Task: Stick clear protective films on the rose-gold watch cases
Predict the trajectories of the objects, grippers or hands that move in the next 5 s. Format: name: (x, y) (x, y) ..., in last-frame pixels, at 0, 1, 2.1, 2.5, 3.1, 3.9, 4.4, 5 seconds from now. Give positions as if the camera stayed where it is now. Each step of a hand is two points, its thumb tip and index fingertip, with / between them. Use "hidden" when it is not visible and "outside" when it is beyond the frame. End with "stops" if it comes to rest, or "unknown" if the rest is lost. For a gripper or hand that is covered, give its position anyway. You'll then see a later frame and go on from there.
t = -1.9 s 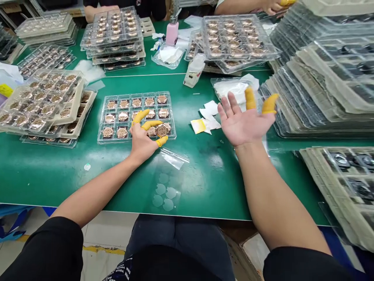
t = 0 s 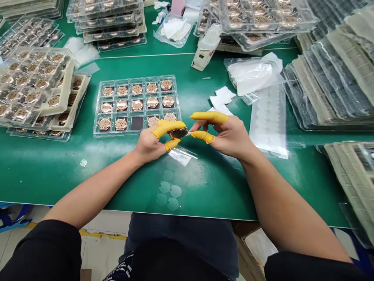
rose-gold watch case: (179, 133) (177, 128) (182, 134) (184, 144) (185, 140) (184, 140) (184, 134) (180, 126)
small yellow and white card: (188, 133) (187, 137) (192, 139) (194, 144) (192, 145) (190, 146) stops
left hand: (179, 137)/(185, 127) (179, 140)/(182, 122) (181, 146)/(186, 127) (185, 157)/(190, 139) (181, 147)/(188, 131) (182, 147)/(189, 131) (182, 143)/(185, 126) (184, 135)/(179, 114)
right hand: (190, 135)/(188, 121) (187, 134)/(195, 121) (191, 129)/(203, 114) (193, 138)/(191, 128) (189, 136)/(193, 126) (184, 139)/(188, 125) (188, 125)/(190, 114) (181, 128)/(184, 121)

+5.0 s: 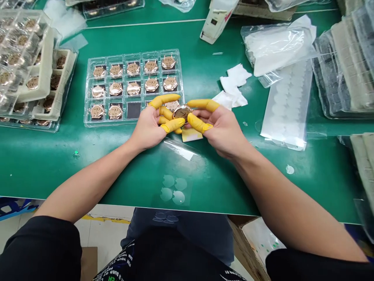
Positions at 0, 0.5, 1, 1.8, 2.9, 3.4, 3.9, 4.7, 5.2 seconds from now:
rose-gold watch case: (182, 113) (186, 121) (182, 119) (179, 124) (126, 114) (126, 114) (128, 114) (132, 112) (132, 112)
rose-gold watch case: (115, 112) (115, 112) (115, 112) (115, 112) (115, 112) hidden hidden (115, 115) (153, 101)
small yellow and white card: (192, 135) (198, 135) (195, 137) (189, 141) (188, 138) (185, 129) (185, 128) (186, 128) (195, 126)
left hand: (187, 124)/(181, 99) (191, 139)/(188, 108) (189, 135)/(182, 111) (183, 138)/(184, 116) (120, 109)/(118, 92) (125, 118)/(124, 107) (126, 111)/(125, 104) (114, 119)/(113, 112) (157, 103)/(152, 86)
right hand: (183, 116)/(187, 107) (184, 122)/(186, 118) (197, 106)/(188, 121) (176, 132)/(178, 125) (182, 138)/(189, 129) (184, 131)/(187, 123) stops

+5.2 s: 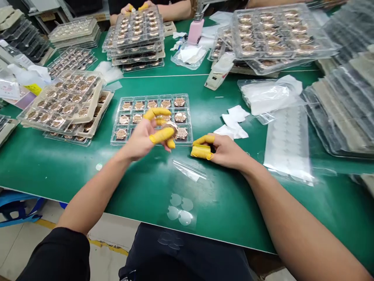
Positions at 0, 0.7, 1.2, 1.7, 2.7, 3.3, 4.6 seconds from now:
rose-gold watch case: (170, 130) (186, 145) (184, 152) (185, 151) (186, 149) (188, 150) (195, 159)
small white wiping cloth: (225, 132) (223, 136) (184, 150) (184, 149) hidden hidden hidden
clear sheet of round protective films: (184, 196) (184, 196) (184, 196) (184, 196) (176, 182) (195, 177) (204, 177)
left hand: (173, 132)/(170, 119) (193, 160)/(190, 139) (192, 165)/(194, 146) (193, 165)/(193, 145) (191, 165)/(190, 141) (190, 161)/(192, 142) (195, 172)/(199, 151)
right hand: (192, 154)/(194, 149) (215, 132)/(216, 134) (191, 150)/(190, 150) (190, 150)/(188, 151) (194, 153)/(191, 145) (199, 150)/(198, 134) (204, 142)/(203, 141)

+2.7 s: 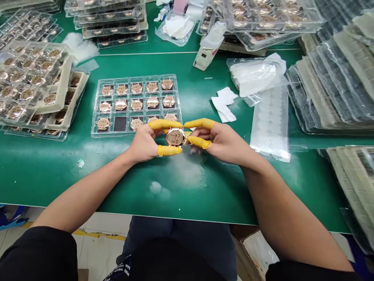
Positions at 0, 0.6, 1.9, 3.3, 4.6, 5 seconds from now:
rose-gold watch case: (175, 137) (176, 139) (183, 148) (176, 136) (177, 136) (179, 138)
clear sheet of round protective films: (167, 173) (186, 166) (195, 165) (179, 172) (181, 171) (186, 173)
left hand: (182, 154)/(179, 128) (180, 150)/(181, 130) (186, 160)/(189, 139) (180, 149)/(181, 128) (182, 150)/(181, 128) (182, 152)/(183, 130)
right hand: (184, 141)/(181, 133) (189, 138)/(187, 120) (194, 129)/(192, 127) (179, 136)/(181, 134) (177, 142)/(177, 134) (196, 140)/(189, 132)

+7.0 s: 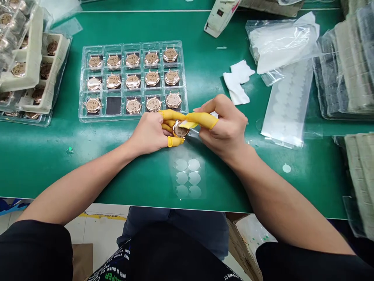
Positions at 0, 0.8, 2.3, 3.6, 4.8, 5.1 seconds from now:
rose-gold watch case: (181, 129) (179, 125) (179, 123) (183, 127) (124, 109) (112, 105)
rose-gold watch case: (93, 105) (93, 105) (93, 105) (93, 105) (86, 111) (80, 85)
small yellow and white card: (188, 125) (186, 131) (187, 121) (207, 102) stops
clear sheet of round protective films: (189, 167) (184, 169) (186, 166) (196, 169) (194, 177) (186, 174)
left hand: (181, 144)/(187, 122) (181, 141)/(185, 118) (182, 139)/(186, 115) (189, 122)/(189, 113) (176, 132)/(180, 123) (182, 135)/(182, 125)
right hand: (202, 117)/(192, 124) (196, 127)/(190, 132) (190, 128)/(197, 133) (181, 125)/(185, 120) (98, 110)/(95, 104) (106, 89)/(104, 81)

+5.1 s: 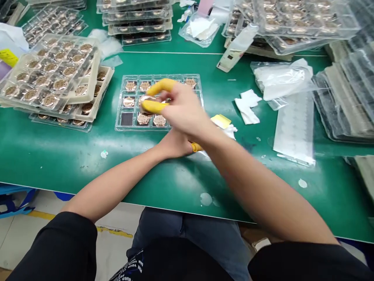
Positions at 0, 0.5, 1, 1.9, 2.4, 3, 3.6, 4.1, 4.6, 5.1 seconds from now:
rose-gold watch case: (145, 102) (211, 134) (214, 133) (209, 133) (210, 133) (215, 133) (212, 129) (209, 130) stops
small white wiping cloth: (230, 132) (238, 129) (250, 125) (222, 131) (227, 131) (240, 127) stops
clear sheet of round protective films: (207, 181) (211, 171) (214, 169) (215, 174) (215, 174) (213, 165) (212, 171) (211, 174) (208, 174) (208, 174)
left hand: (204, 146)/(204, 137) (208, 152)/(207, 131) (212, 151)/(207, 130) (208, 150)/(205, 131) (209, 151)/(205, 131) (204, 147)/(205, 128) (207, 146)/(201, 125) (205, 147)/(202, 127) stops
right hand: (149, 105)/(148, 99) (210, 135)/(216, 122) (236, 127)/(240, 120) (208, 134)/(208, 135) (205, 136)/(206, 136) (218, 135)/(216, 123) (217, 137)/(220, 137) (210, 128)/(210, 129) (203, 132)/(205, 132) (203, 131)/(207, 132)

